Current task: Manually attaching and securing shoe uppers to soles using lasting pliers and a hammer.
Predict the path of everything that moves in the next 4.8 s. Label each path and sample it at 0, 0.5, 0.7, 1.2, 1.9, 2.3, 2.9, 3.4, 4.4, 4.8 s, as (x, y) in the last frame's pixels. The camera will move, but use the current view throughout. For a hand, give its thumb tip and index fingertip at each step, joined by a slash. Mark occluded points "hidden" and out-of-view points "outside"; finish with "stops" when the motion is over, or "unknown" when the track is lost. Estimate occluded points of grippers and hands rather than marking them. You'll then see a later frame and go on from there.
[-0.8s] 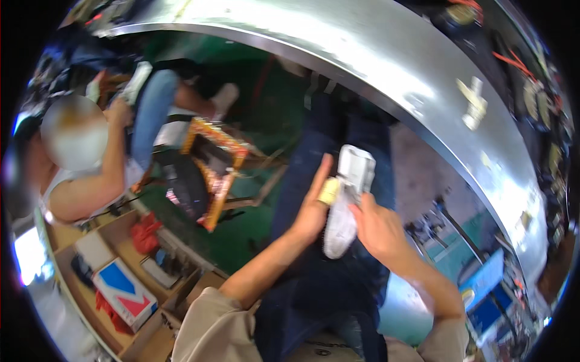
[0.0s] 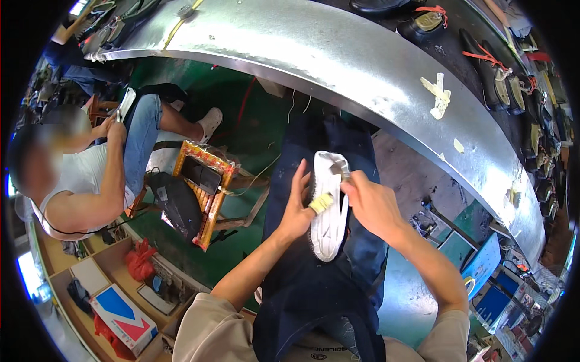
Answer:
black shoe with white underside and red laces: (328, 206) (303, 248) (299, 222) (332, 206) (341, 208) (331, 211) (334, 211) (322, 206) (330, 211) (323, 211)
metal lasting pliers: (345, 177) (352, 228) (364, 210) (355, 229) (355, 213) (340, 216) (345, 216) (341, 218) (360, 227) (336, 219)
left hand: (326, 201)/(306, 162) (274, 267)/(271, 234) (264, 205)/(258, 187) (312, 172)/(324, 168) (320, 199)/(320, 175) (312, 202)/(310, 179) (316, 199)/(311, 176) (317, 210)/(304, 183) (315, 206)/(308, 176) (311, 200)/(317, 181)
right hand: (345, 191)/(353, 189) (341, 251)/(351, 223) (347, 232)/(355, 215) (353, 238)/(353, 236) (352, 227)/(359, 225) (359, 233)/(360, 224) (363, 230)/(364, 223) (338, 230)/(343, 236) (355, 234)/(357, 241) (332, 230)/(340, 232)

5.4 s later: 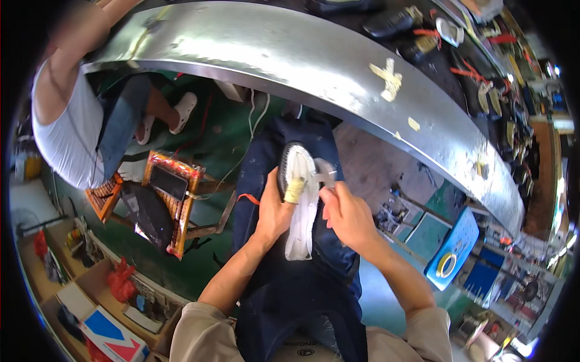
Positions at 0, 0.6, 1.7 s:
metal lasting pliers: (329, 184) (353, 207) (432, 132)
left hand: (301, 184)/(281, 165) (273, 166)/(285, 154) (306, 217)/(322, 203)
right hand: (320, 198)/(330, 198) (351, 200)/(343, 200) (321, 224)/(332, 219)

